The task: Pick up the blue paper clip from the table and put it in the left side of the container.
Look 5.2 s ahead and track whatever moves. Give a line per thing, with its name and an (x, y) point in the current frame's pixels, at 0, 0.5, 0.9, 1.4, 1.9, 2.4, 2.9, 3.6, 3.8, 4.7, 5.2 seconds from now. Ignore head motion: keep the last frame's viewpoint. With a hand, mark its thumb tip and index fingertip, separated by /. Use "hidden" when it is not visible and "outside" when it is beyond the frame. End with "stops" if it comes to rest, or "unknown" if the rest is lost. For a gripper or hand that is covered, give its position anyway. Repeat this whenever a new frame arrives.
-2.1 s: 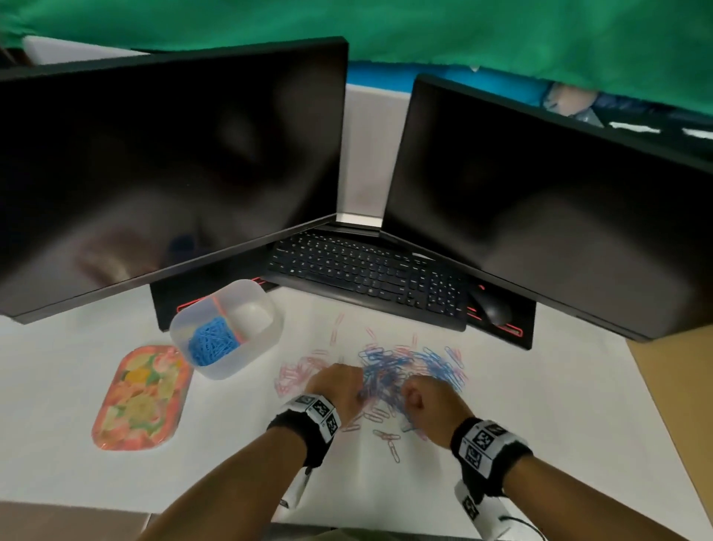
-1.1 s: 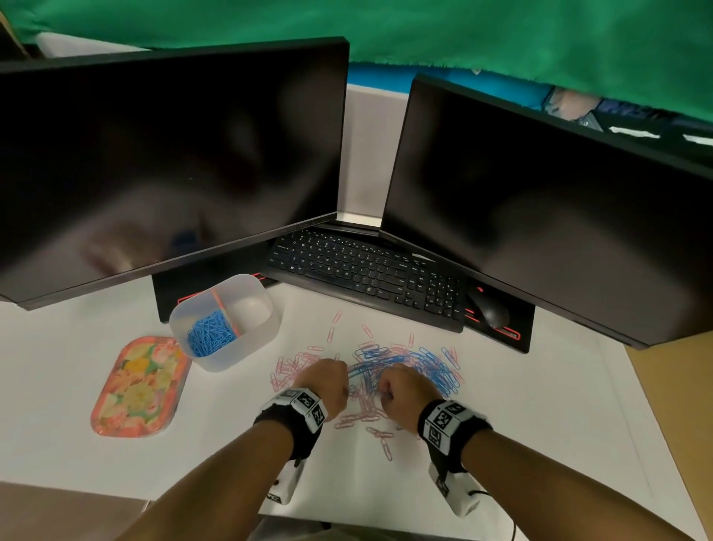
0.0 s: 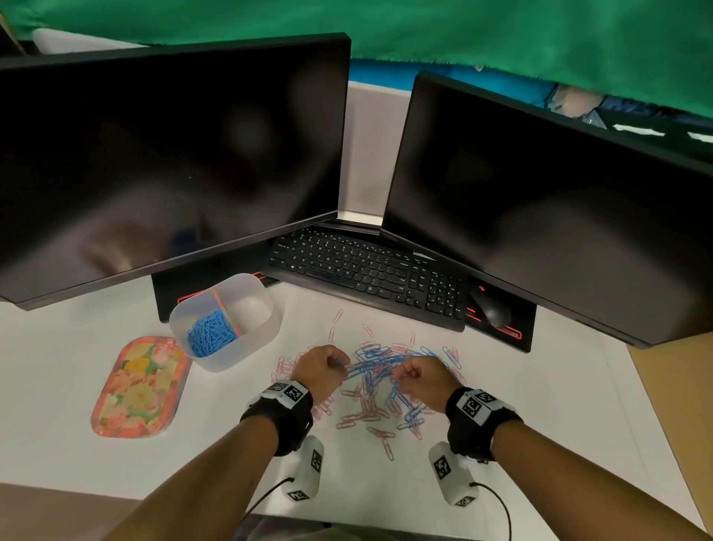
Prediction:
bunch of blue paper clips: (336, 365) (335, 362) (334, 359) (333, 356) (336, 356) hidden hidden (290, 338) (247, 325) hidden hidden
left hand: (339, 371)/(350, 367) (347, 371)/(350, 368) (338, 373)/(342, 373) (328, 356)/(336, 352) (343, 339)/(344, 354) (368, 376)/(353, 377) (348, 366)/(348, 372) (303, 344)/(316, 342) (234, 318)/(252, 316) (312, 340)/(328, 338) (380, 376)/(373, 367)
right hand: (401, 382)/(395, 381) (392, 392)/(380, 393) (401, 382)/(392, 375) (403, 364)/(396, 361) (390, 360)/(379, 356) (387, 356)/(380, 360) (395, 348)/(379, 349) (334, 344)/(325, 342) (272, 320)/(266, 322) (403, 359)/(386, 361) (408, 422)/(397, 417)

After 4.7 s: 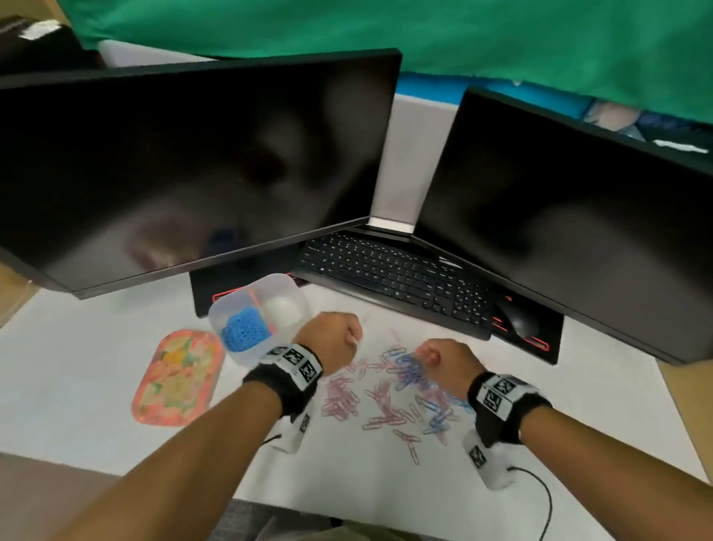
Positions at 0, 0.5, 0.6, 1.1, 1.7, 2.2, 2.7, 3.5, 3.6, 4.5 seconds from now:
bunch of blue paper clips: hidden hidden hidden hidden hidden hidden hidden (300, 341) (273, 331) hidden
bunch of blue paper clips: hidden hidden hidden hidden hidden hidden hidden (346, 343) (313, 335) hidden
left hand: (344, 341)/(360, 340) (407, 380)/(400, 371) (400, 378)/(396, 375) (392, 378)/(410, 364) (425, 390)/(429, 393) (416, 396)/(421, 391) (423, 400)/(425, 395) (299, 329)/(310, 319) (270, 321)/(279, 313) (342, 323)/(354, 321)
right hand: (431, 364)/(415, 365) (435, 427)/(423, 422) (437, 421)/(421, 413) (457, 384)/(447, 383) (459, 419)/(452, 416) (456, 419)/(446, 414) (459, 399)/(452, 408) (335, 331)/(331, 332) (302, 325)/(295, 326) (419, 328)/(412, 330)

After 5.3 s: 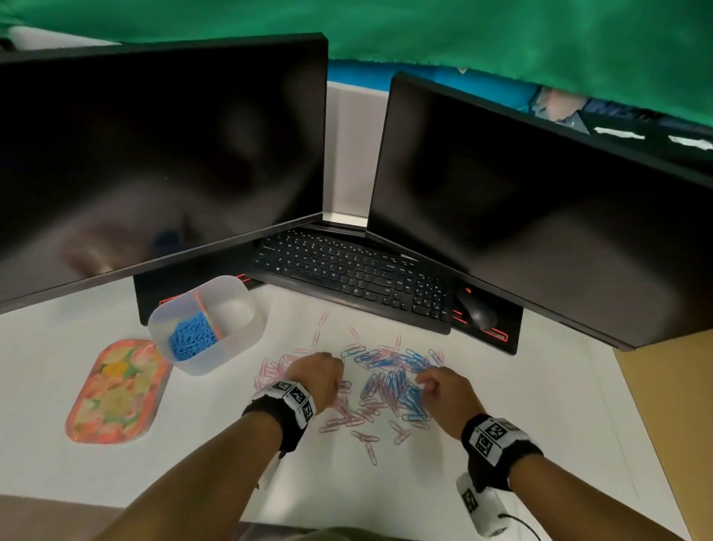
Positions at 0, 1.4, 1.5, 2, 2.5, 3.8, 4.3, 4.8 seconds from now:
left hand: (333, 379)/(336, 376) (339, 355)/(349, 351) (341, 354)/(350, 351) (360, 352)/(363, 345) (346, 346)/(344, 343) (302, 345)/(309, 342) (169, 319)/(187, 319) (174, 299)/(190, 299)
right hand: (428, 391)/(417, 386) (434, 377)/(425, 372) (433, 371)/(428, 373) (423, 394)/(426, 400) (419, 393)/(413, 386) (388, 357)/(388, 373) (206, 323)/(202, 333) (263, 308)/(259, 302)

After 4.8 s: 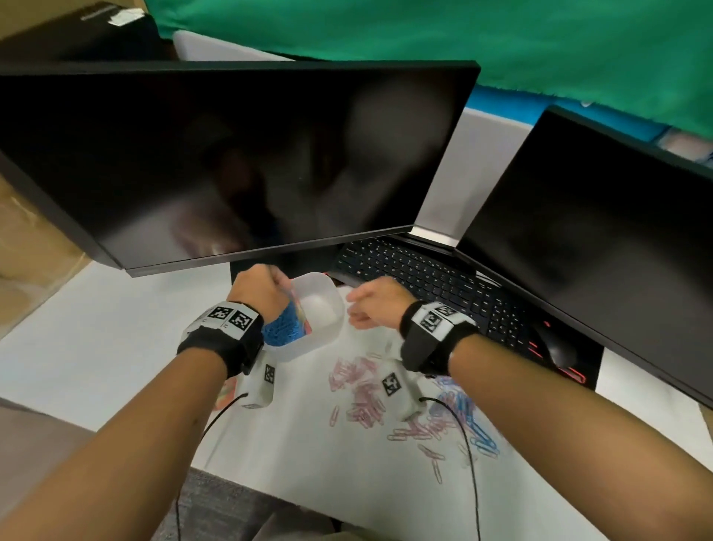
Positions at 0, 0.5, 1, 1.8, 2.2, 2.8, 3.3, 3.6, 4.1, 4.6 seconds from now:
bunch of blue paper clips: hidden hidden hidden hidden hidden (516, 433) (507, 422) (502, 416) (494, 406) (495, 404)
left hand: (279, 288)/(292, 291) (432, 385)/(442, 385) (425, 391)/(421, 387) (437, 381)/(446, 375) (447, 384)/(445, 386) (418, 382)/(420, 380) (426, 380)/(431, 382) (425, 379)/(436, 374) (432, 373)/(437, 375) (445, 377)/(448, 385)
right hand: (355, 309)/(349, 302) (498, 421)/(486, 422) (492, 429)/(478, 418) (501, 430)/(496, 423) (498, 432)/(488, 426) (510, 417)/(514, 429) (492, 403)/(491, 414) (479, 404)/(488, 414) (480, 406)/(479, 414) (483, 406)/(483, 405)

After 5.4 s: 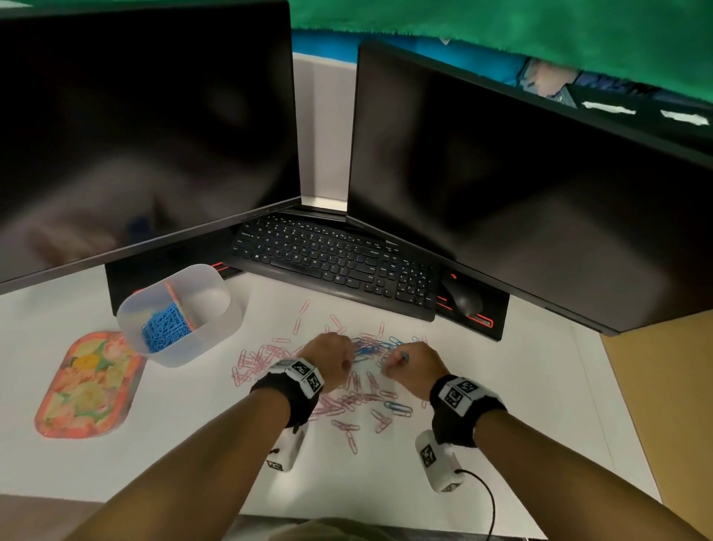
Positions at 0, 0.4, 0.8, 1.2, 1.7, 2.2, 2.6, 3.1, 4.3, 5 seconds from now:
bunch of blue paper clips: hidden hidden (289, 344) (136, 331) hidden hidden hidden hidden hidden hidden
bunch of blue paper clips: (402, 360) (372, 351) (336, 339) (181, 317) hidden hidden hidden hidden hidden hidden
bunch of blue paper clips: hidden hidden hidden hidden hidden hidden hidden (389, 344) (402, 344) (398, 323)
left hand: (346, 358)/(350, 359) (349, 346)/(359, 344) (293, 319)/(310, 327) (132, 301)/(143, 308) (179, 294)/(192, 288) (331, 336)/(343, 334) (332, 344)/(334, 336) (324, 349)/(331, 342) (348, 329)/(357, 332) (381, 350)/(384, 354)
right hand: (383, 369)/(385, 372) (385, 356)/(378, 351) (321, 323)/(320, 327) (169, 307)/(165, 303) (246, 291)/(244, 296) (420, 350)/(408, 350) (408, 366)/(409, 352) (390, 348)/(395, 336) (404, 340)/(395, 333) (400, 320)/(398, 311)

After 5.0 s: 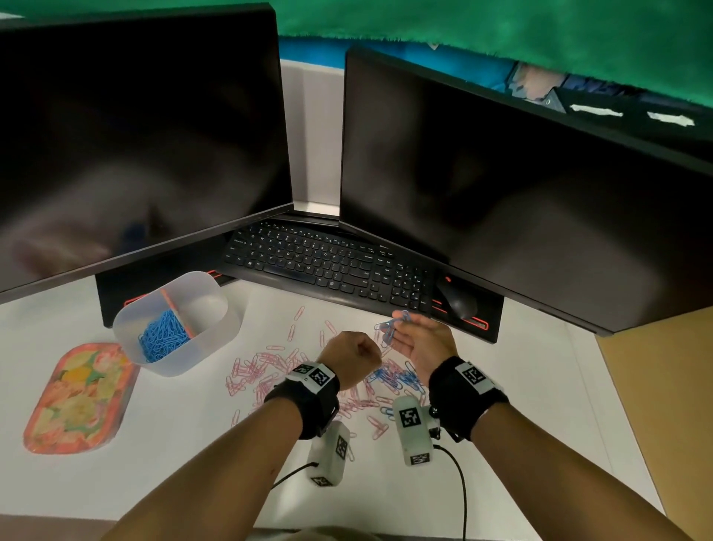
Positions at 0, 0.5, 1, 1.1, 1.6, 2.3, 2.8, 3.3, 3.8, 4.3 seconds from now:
bunch of blue paper clips: (392, 328) (414, 346) hidden hidden hidden hidden hidden hidden hidden hidden
left hand: (376, 356)/(380, 360) (350, 333)/(357, 338) (346, 350)/(343, 349) (342, 349)/(341, 346) (316, 347)/(323, 347) (151, 331)/(147, 330) (150, 325)/(139, 320) (132, 323)/(128, 319) (199, 316)/(214, 312) (345, 398)/(357, 392)
right hand: (395, 325)/(392, 317) (411, 331)/(405, 333) (393, 366)/(387, 366) (384, 370)/(376, 365) (376, 363)/(371, 366) (148, 310)/(157, 315) (126, 314)/(138, 317) (117, 318)/(136, 322) (298, 293)/(287, 291) (421, 401)/(410, 399)

